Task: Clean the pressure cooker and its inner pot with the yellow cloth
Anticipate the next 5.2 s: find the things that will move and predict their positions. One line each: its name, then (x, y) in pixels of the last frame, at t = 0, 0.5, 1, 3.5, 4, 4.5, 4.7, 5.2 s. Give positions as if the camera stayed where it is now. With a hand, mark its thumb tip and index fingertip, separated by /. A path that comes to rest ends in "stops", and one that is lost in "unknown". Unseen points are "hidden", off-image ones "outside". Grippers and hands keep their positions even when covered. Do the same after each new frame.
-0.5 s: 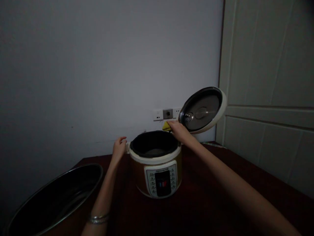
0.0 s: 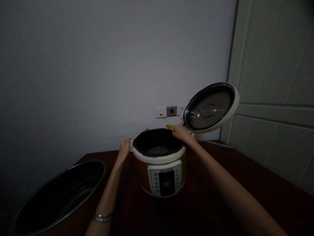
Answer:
yellow cloth with black trim: (170, 128) (176, 129) (191, 135) (188, 155) (188, 156) (188, 156) (188, 156) (187, 161)
left hand: (129, 139)/(134, 140) (129, 139)/(134, 140) (130, 139)/(134, 143) (131, 139)/(134, 142) (131, 139)/(134, 143) (131, 140)/(134, 143) (131, 140)/(134, 143) (127, 138)/(126, 133)
right hand: (174, 132)/(172, 130) (181, 135)/(180, 135) (194, 138)/(189, 139) (186, 160)/(188, 150) unknown

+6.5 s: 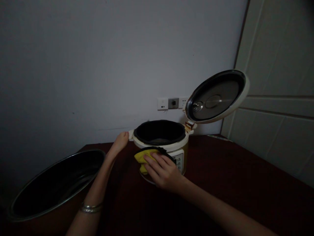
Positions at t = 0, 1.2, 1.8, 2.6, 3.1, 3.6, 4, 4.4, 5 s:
yellow cloth with black trim: (148, 158) (170, 159) (144, 159) (181, 170) (188, 160) (188, 157) (184, 179) (184, 219) (168, 209)
left hand: (128, 132)/(129, 138) (127, 132)/(130, 138) (127, 133)/(130, 138) (127, 132)/(129, 138) (127, 133)/(129, 138) (127, 133)/(129, 138) (127, 132)/(130, 138) (122, 127)/(119, 123) (168, 216)/(164, 200)
right hand: (150, 172)/(146, 166) (175, 170)/(170, 166) (149, 170)/(144, 166) (186, 180)/(179, 175) (187, 164)/(187, 154) (189, 149)/(183, 152) (181, 171)/(179, 173) (180, 200)/(171, 201) (170, 194)/(164, 199)

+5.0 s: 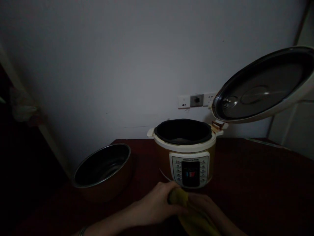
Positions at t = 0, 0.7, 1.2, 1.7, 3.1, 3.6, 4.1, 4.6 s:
yellow cloth with black trim: (190, 211) (154, 146) (162, 167) hidden (166, 156) (175, 155) (187, 177) (197, 182)
left hand: (190, 218)/(186, 200) (157, 149)/(152, 141) (163, 169)/(159, 159) unknown
right hand: (192, 196)/(185, 200) (209, 196)/(201, 204) (208, 196)/(199, 203) (207, 196)/(198, 203) (207, 196)/(197, 204) (206, 197)/(198, 205) (207, 197)/(199, 204) (229, 186)/(220, 188)

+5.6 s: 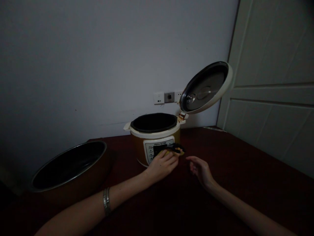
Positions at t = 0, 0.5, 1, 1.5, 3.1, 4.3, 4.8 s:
yellow cloth with black trim: (173, 151) (174, 134) (178, 154) (185, 155) (175, 148) (156, 136) (136, 132)
left hand: (174, 164)/(179, 159) (182, 144)/(185, 135) (182, 167)/(184, 163) (186, 177)/(189, 174) (127, 124)/(130, 130) unknown
right hand: (192, 159)/(187, 159) (192, 159)/(188, 159) (193, 155)/(190, 155) (181, 157)/(181, 156) (173, 148)/(177, 137) (157, 147)/(149, 143) (124, 145)/(127, 145)

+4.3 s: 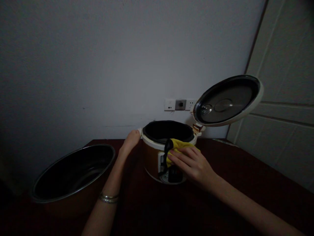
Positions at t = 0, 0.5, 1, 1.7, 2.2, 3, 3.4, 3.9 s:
yellow cloth with black trim: (177, 149) (149, 140) (160, 146) (211, 138) (200, 142) (198, 148) (175, 148) (164, 150)
right hand: (178, 163)/(168, 157) (136, 154)/(138, 154) (155, 158)/(151, 154) (213, 135)/(210, 134) (201, 140)/(202, 134) (191, 162)/(188, 151) (171, 161)/(161, 153) (166, 165)/(161, 136)

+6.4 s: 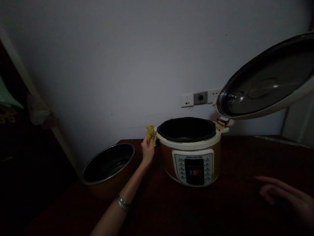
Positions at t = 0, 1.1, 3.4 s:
yellow cloth with black trim: (151, 134) (213, 190) (226, 171)
left hand: (153, 137)/(154, 134) (197, 192)/(215, 175) (152, 131)/(152, 128)

